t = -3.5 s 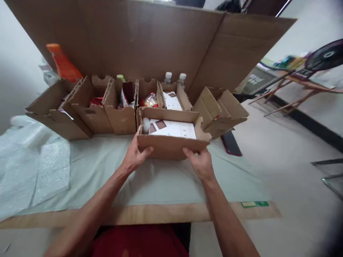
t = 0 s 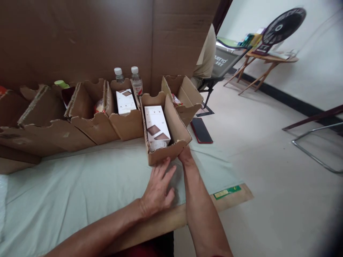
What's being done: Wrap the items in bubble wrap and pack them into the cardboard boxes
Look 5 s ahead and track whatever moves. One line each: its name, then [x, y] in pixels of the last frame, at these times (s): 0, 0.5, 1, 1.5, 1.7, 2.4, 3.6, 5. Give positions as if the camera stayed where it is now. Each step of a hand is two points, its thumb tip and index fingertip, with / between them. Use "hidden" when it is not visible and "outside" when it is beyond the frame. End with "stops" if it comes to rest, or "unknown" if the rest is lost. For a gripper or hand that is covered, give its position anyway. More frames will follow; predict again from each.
cardboard box with white carton and bubble wrap roll: [163, 131] [158, 95] stops
cardboard box with white carton: [126, 111] [126, 111] [126, 111] [125, 110] [123, 113] [162, 182] [123, 134] [123, 134]
long bubble wrap strip: outside outside outside outside outside outside outside [114, 175]
left hand: [169, 188]/[176, 167] [165, 156]/[167, 143] [154, 149]/[153, 134] [134, 196]/[140, 182] [123, 206]/[130, 192] [114, 197]/[114, 172] [81, 242]/[89, 215] [3, 219]/[18, 204]

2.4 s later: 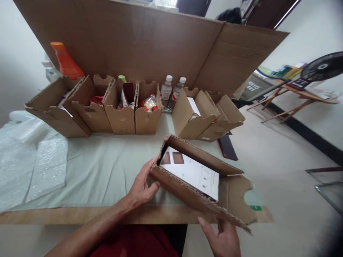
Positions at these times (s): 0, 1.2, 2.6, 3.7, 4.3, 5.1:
cardboard box with white carton: [198, 182] [167, 132] stops
long bubble wrap strip: [29, 131] [29, 131] [142, 165] [156, 174] [153, 174] [162, 177]
left hand: [157, 182]/[158, 162] [124, 209]/[131, 190] [84, 171]/[89, 164] [110, 162]/[114, 150] [130, 183]/[135, 169] [113, 170]/[116, 168]
right hand: [201, 215]/[210, 202] [151, 187]/[152, 174] [133, 169]/[136, 162] [186, 173]/[198, 163] [164, 182]/[165, 168] [188, 181]/[192, 177]

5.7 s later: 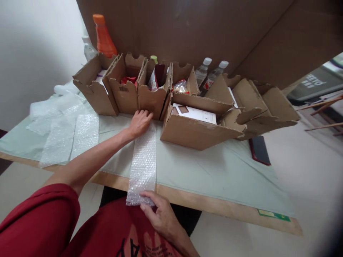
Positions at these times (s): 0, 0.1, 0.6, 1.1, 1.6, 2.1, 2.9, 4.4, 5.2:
long bubble wrap strip: [143, 164] [143, 165] [144, 151] [144, 150] [144, 148] [145, 145] [147, 146] [144, 155] [164, 170]
left hand: [148, 124]/[153, 119] [146, 132]/[152, 126] [126, 190]/[134, 171] [133, 173]/[135, 160] [134, 181]/[140, 172] [134, 162]/[137, 153] [137, 159]/[141, 152] [134, 157]/[133, 150] [158, 173]/[159, 164]
right hand: [143, 206]/[137, 197] [145, 208]/[138, 196] [147, 179]/[143, 179] [148, 189]/[143, 181] [150, 175]/[142, 174] [153, 165]/[152, 155] [152, 162]/[148, 155] [150, 163]/[148, 156] [172, 174]/[170, 171]

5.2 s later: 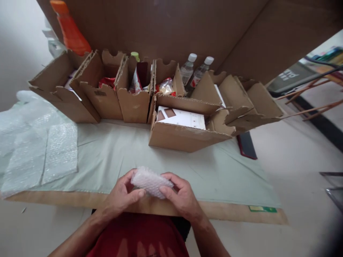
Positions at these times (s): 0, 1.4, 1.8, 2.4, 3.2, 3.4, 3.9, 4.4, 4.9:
cardboard box with white carton: [188, 126] [188, 126] [188, 126] [189, 131] [158, 114] [202, 140] [221, 149] [219, 137] [218, 133]
long bubble wrap strip: [152, 183] [208, 121] [211, 122] [217, 128] [204, 113] [238, 138] [234, 164] [230, 154] [225, 154]
left hand: [145, 190]/[146, 176] [145, 184]/[150, 178] [145, 182]/[149, 178] [169, 148]/[155, 124] [129, 149]/[125, 135] [157, 154]/[153, 133] [182, 147]/[173, 127] [198, 175]/[188, 145] [191, 170]/[186, 144]
right hand: [160, 188]/[158, 184] [210, 121]/[206, 124] [228, 117]/[217, 115] [199, 148]/[217, 125] [180, 155]/[211, 115] [208, 161]/[242, 130] [214, 184]/[238, 172] [212, 164]/[214, 159] [206, 164]/[211, 162]

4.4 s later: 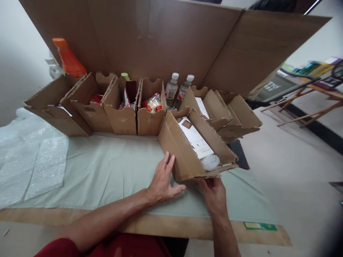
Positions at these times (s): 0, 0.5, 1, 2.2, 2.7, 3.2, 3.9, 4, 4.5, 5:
cardboard box with white carton: [194, 146] [194, 145] [196, 145] [180, 100] stops
cardboard box with snack packet: [152, 107] [152, 107] [152, 107] [152, 107] [150, 106] [148, 134] [164, 150] [162, 138] [161, 135] [161, 135]
short bubble wrap sheet: [47, 166] [47, 166] [47, 166] [47, 166] [47, 166] [47, 166] [47, 166] [47, 166] [47, 166] [43, 160]
left hand: [184, 186]/[173, 155] [176, 180]/[171, 154] [173, 180]/[171, 154] [163, 152]/[162, 139] [143, 212]/[152, 201] [120, 196]/[126, 192] [137, 169]/[131, 151] [137, 162]/[130, 143] [135, 165]/[125, 144] [44, 183]/[47, 174]
right hand: [196, 174]/[200, 169] [191, 174]/[198, 172] [190, 175]/[198, 175] [181, 148]/[180, 145] [156, 119]/[156, 104] [164, 157]/[162, 158] [175, 173]/[178, 167] [173, 159]/[178, 153] [172, 161]/[177, 156] [137, 195]/[135, 187]

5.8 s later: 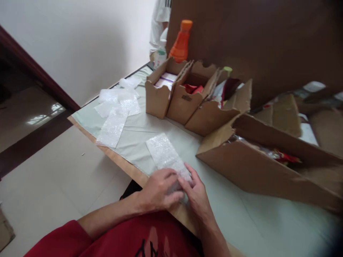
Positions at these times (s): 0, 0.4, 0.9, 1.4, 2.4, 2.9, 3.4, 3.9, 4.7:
short bubble wrap sheet: [167, 158] [217, 201] [216, 202] [213, 199] [184, 186] [183, 173] [182, 172] [185, 178] [182, 181]
left hand: [178, 187]/[181, 179] [189, 191]/[196, 190] [203, 205]/[211, 185] [187, 182]/[189, 169] [165, 178]/[185, 177] [169, 184]/[172, 173] [169, 186]/[174, 173] [171, 183]/[175, 178] [173, 179]/[176, 173]
right hand: [182, 175]/[183, 164] [238, 206]/[238, 196] [195, 198]/[202, 181] [253, 228]/[257, 217] [188, 220]/[182, 206] [198, 217]/[197, 201] [181, 196]/[174, 187] [189, 193]/[184, 185] [183, 194]/[179, 185]

